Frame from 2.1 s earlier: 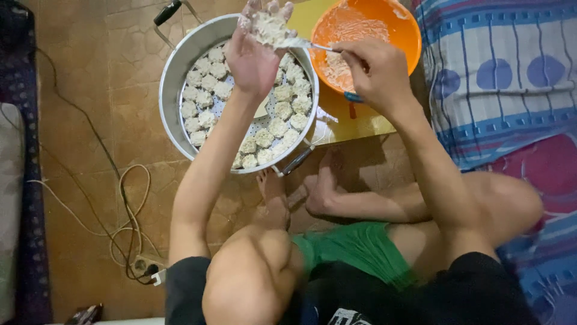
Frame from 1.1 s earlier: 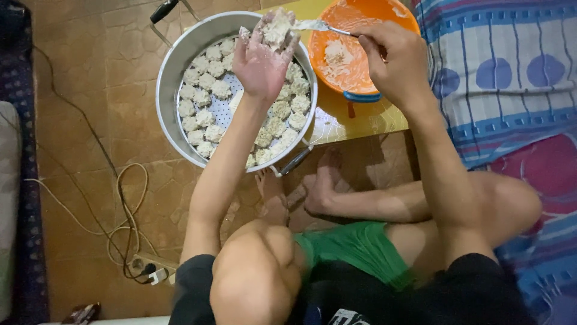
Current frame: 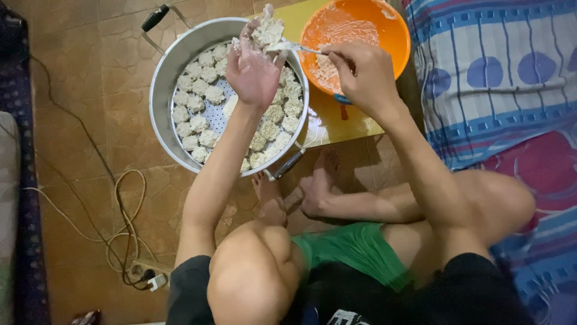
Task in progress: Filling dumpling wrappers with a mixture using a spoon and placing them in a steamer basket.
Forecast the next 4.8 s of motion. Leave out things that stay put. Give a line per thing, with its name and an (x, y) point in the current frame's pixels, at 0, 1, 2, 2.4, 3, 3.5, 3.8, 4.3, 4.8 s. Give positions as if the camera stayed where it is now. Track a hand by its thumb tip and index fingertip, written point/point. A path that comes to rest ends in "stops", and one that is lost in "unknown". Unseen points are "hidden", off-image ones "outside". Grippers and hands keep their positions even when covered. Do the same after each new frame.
metal spoon: (305, 49) (306, 53) (321, 61) (321, 49) (319, 52) (310, 64) (312, 52) (312, 49) (304, 53)
white dumpling: (268, 32) (267, 46) (287, 63) (290, 65) (288, 64) (271, 43) (276, 41) (265, 47) (267, 41)
left hand: (236, 46)/(254, 20) (238, 44)/(260, 23) (264, 40)/(293, 40) (264, 42)/(298, 44) (260, 41)/(297, 43) (242, 41)/(269, 23) (241, 41)/(271, 20) (241, 45)/(253, 20) (239, 44)/(254, 18)
right hand: (333, 56)/(324, 52) (332, 62)/(320, 58) (351, 60)/(338, 57) (352, 54)/(341, 48) (353, 57)/(343, 51) (345, 65)/(333, 61) (341, 58)/(332, 53) (344, 57)/(333, 52) (337, 60)/(326, 54)

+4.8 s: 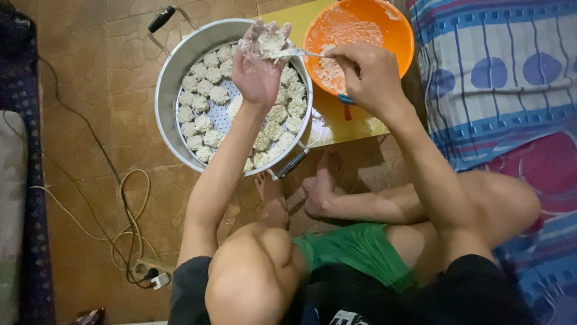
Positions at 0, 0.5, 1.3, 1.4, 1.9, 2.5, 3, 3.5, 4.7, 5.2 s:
metal spoon: (308, 54) (309, 62) (314, 58) (311, 61) (316, 50) (315, 52) (317, 57) (335, 42) (351, 64) (356, 55)
white dumpling: (271, 43) (263, 43) (268, 43) (268, 41) (274, 42) (276, 44) (267, 44) (272, 47) (287, 59) (287, 58)
left hand: (243, 46)/(259, 20) (241, 44)/(251, 15) (237, 46)/(256, 19) (238, 46)/(259, 20) (244, 46)/(258, 27) (245, 46)/(269, 24) (246, 48)/(256, 17) (251, 45)/(263, 22) (264, 43)/(283, 33) (266, 43)/(285, 33)
right hand: (340, 61)/(330, 56) (340, 66)/(329, 61) (344, 62)/(333, 58) (338, 65)/(329, 59) (344, 56)/(334, 54) (343, 59)/(333, 54) (345, 62)/(336, 57) (366, 49)/(355, 44) (372, 62)/(369, 60) (382, 53)/(381, 49)

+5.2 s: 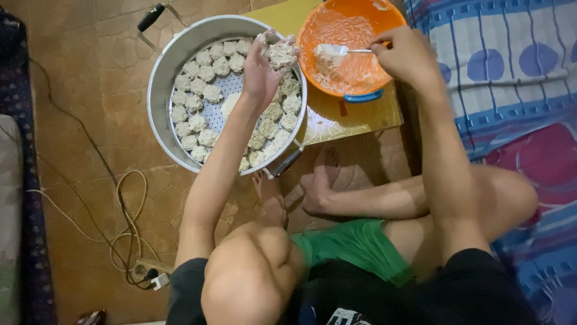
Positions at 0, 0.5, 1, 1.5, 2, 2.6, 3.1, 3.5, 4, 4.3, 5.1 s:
metal spoon: (352, 51) (359, 36) (322, 54) (316, 48) (332, 46) (332, 40) (322, 42) (318, 41) (320, 42) (315, 32) (305, 50)
white dumpling: (281, 54) (282, 54) (288, 56) (289, 55) (294, 53) (291, 51) (288, 49) (286, 52) (287, 52) (291, 53) (274, 42)
left hand: (260, 40)/(279, 29) (264, 39)/(278, 29) (279, 50)/(282, 29) (272, 45)/(283, 27) (283, 57)/(286, 30) (279, 54)/(281, 25) (273, 48)/(281, 24) (271, 44)/(280, 23) (249, 38)/(284, 21) (251, 48)/(281, 22) (269, 46)/(267, 14)
right hand: (378, 48)/(378, 44) (391, 37)/(390, 30) (352, 53)/(347, 47) (351, 52)/(342, 45) (365, 45)/(354, 37) (363, 41)/(352, 33) (353, 43)/(339, 37) (352, 41)/(338, 38) (356, 43)/(342, 40) (352, 38)/(343, 30) (338, 60)/(328, 53)

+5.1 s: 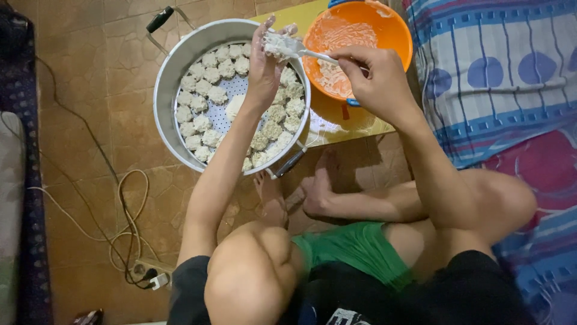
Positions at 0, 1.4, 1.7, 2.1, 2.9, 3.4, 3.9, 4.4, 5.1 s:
metal spoon: (309, 53) (324, 27) (314, 38) (313, 44) (334, 45) (330, 46) (331, 44) (328, 43) (323, 36)
white dumpling: (279, 46) (275, 45) (285, 50) (285, 53) (292, 59) (287, 54) (284, 54) (278, 46) (272, 44)
left hand: (273, 49)/(272, 18) (243, 40)/(261, 16) (253, 38)/(281, 21) (264, 40)/(286, 25) (275, 47)/(293, 35) (267, 44)/(283, 31) (265, 44)/(281, 30) (256, 41)/(272, 23) (244, 43)/(260, 17)
right hand: (342, 63)/(332, 56) (356, 43)/(348, 33) (348, 47)/(336, 39) (350, 50)/(337, 44) (368, 43)/(357, 36) (364, 45)/(352, 40) (365, 46)/(350, 42) (363, 47)/(348, 42) (356, 46)/(345, 39)

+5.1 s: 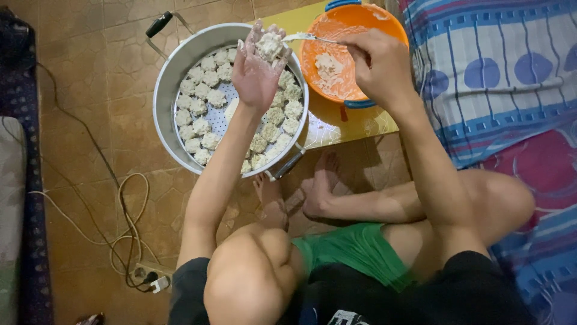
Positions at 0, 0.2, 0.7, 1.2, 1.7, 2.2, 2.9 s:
metal spoon: (320, 39) (318, 33) (320, 46) (316, 44) (321, 47) (311, 51) (318, 46)
white dumpling: (270, 47) (271, 47) (273, 49) (278, 51) (277, 52) (279, 53) (282, 55)
left hand: (242, 47)/(259, 21) (244, 48)/(259, 22) (245, 48)/(260, 23) (254, 48)/(266, 25) (252, 47)/(266, 24) (251, 46)/(270, 25) (253, 46)/(274, 27)
right hand: (353, 49)/(342, 42) (349, 46)/(338, 40) (350, 50)/(337, 48) (347, 54)/(337, 45) (350, 51)/(337, 47) (344, 54)/(329, 49) (351, 47)/(336, 44)

